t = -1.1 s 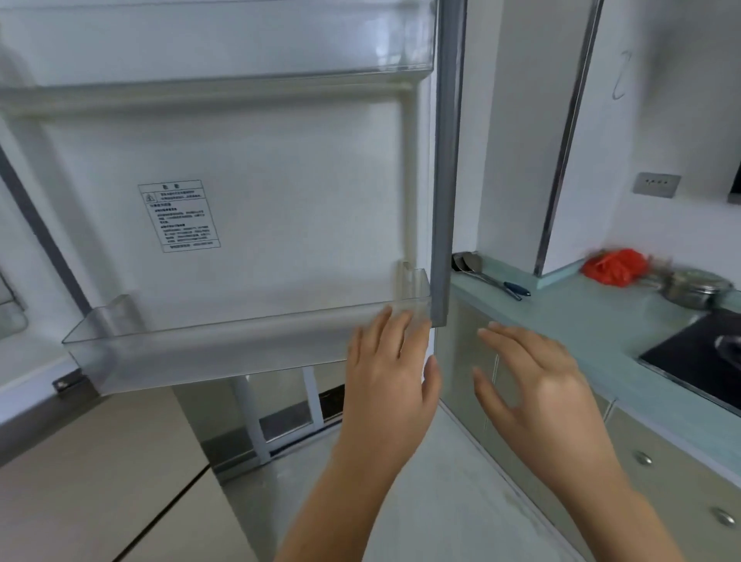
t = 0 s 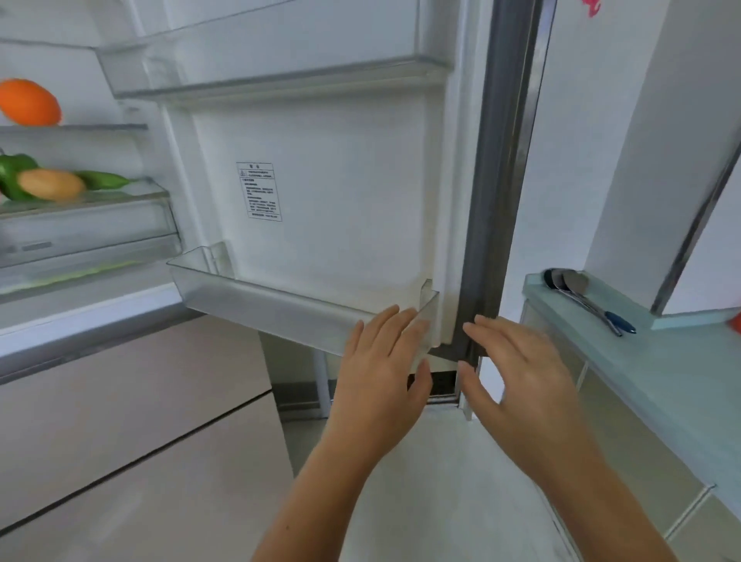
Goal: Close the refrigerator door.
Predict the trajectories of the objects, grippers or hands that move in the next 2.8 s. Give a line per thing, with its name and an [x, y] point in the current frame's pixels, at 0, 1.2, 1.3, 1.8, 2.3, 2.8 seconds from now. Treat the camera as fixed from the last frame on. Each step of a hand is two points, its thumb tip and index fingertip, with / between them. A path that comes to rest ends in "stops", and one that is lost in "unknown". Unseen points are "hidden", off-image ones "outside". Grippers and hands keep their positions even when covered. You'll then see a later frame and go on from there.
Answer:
gray refrigerator door: [342, 174] [234, 192] [213, 183] [103, 198] [65, 178] [40, 181]
left hand: [425, 358]/[422, 323] outside outside unknown
right hand: [462, 360]/[468, 328] outside/[38, 475] outside outside outside outside

